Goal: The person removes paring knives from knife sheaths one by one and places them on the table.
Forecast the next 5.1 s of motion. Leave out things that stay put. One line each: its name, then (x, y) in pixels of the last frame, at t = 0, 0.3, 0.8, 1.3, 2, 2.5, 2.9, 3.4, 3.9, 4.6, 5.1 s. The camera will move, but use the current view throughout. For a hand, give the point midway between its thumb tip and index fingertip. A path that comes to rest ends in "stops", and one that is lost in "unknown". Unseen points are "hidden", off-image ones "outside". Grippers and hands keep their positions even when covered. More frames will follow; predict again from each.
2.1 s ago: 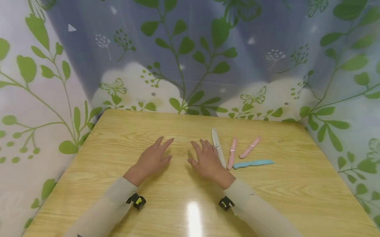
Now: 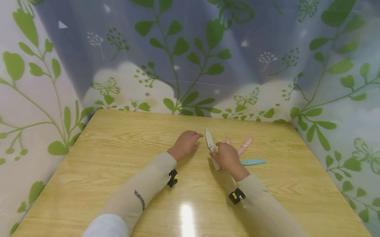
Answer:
white-handled paring knife: (213, 153) (214, 153) (214, 154) (214, 153) (212, 153) (209, 151) (209, 149) (209, 145) (205, 144) (203, 144) (200, 145)
white knife sheath: (210, 139) (210, 139) (210, 139) (210, 138) (208, 138) (205, 145) (202, 144) (197, 144) (190, 143) (184, 143) (179, 144)
left hand: (200, 139) (204, 140) (208, 140) (211, 145) (209, 145) (205, 141) (202, 144) (199, 144) (195, 144) (187, 142) (181, 143)

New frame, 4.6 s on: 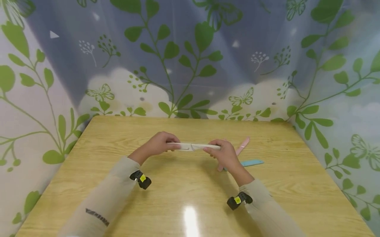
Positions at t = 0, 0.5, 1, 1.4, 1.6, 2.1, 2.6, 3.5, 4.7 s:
white-handled paring knife: (197, 146) (194, 148) (191, 149) (190, 151) (190, 151) (190, 154) (189, 155) (188, 159) (184, 160)
white knife sheath: (179, 146) (174, 148) (170, 150) (169, 152) (168, 152) (168, 154) (167, 156) (167, 161) (168, 161)
left hand: (182, 145) (176, 146) (170, 148) (168, 150) (167, 150) (166, 151) (164, 154) (165, 159) (169, 161)
right hand: (205, 147) (204, 147) (202, 147) (202, 149) (201, 149) (202, 151) (203, 152) (202, 156) (196, 156)

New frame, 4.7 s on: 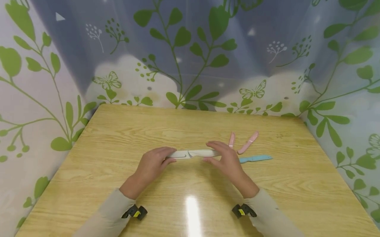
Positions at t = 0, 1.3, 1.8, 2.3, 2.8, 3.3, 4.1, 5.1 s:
white-handled paring knife: (192, 153) (196, 154) (196, 155) (196, 155) (196, 157) (199, 155) stops
white knife sheath: (176, 154) (183, 155) (184, 156) (183, 155) (183, 157) (179, 156) (177, 156) (174, 156)

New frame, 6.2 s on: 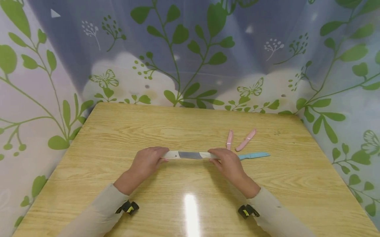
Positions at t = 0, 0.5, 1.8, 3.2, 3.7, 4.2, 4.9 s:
white-handled paring knife: (201, 155) (201, 155) (202, 154) (182, 142) (171, 143) (169, 145) (162, 148)
white knife sheath: (170, 155) (168, 155) (159, 155) (145, 149) (142, 152) (140, 154) (138, 156)
left hand: (170, 154) (168, 154) (161, 156) (147, 149) (145, 149) (144, 149) (142, 151)
right hand: (208, 155) (207, 155) (208, 155) (186, 144) (175, 147) (172, 149) (164, 154)

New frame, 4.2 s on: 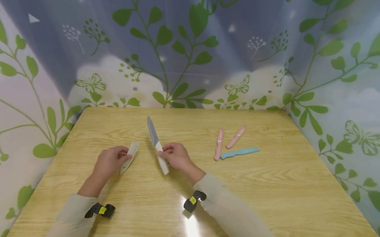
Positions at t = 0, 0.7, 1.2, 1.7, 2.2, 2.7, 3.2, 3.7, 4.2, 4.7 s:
white-handled paring knife: (159, 146) (154, 150) (149, 154) (148, 160) (143, 162) stops
white knife sheath: (130, 157) (133, 161) (131, 163) (132, 167) (132, 169) (133, 167) stops
left hand: (133, 151) (132, 153) (131, 156) (129, 162) (127, 164) stops
right hand: (162, 150) (155, 155) (151, 159) (149, 163) (144, 164) (142, 159) (140, 158) (140, 158) (141, 157) (144, 152)

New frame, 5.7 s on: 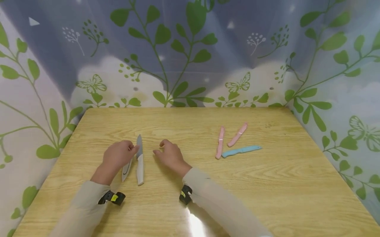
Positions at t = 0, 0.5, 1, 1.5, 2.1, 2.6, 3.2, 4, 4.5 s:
left hand: (139, 149) (146, 146) (152, 145) (161, 145) (168, 146) (175, 146) (184, 145) (196, 143) (202, 141)
right hand: (159, 146) (167, 144) (176, 144) (184, 143) (190, 143) (195, 143) (202, 142) (208, 144) (214, 142)

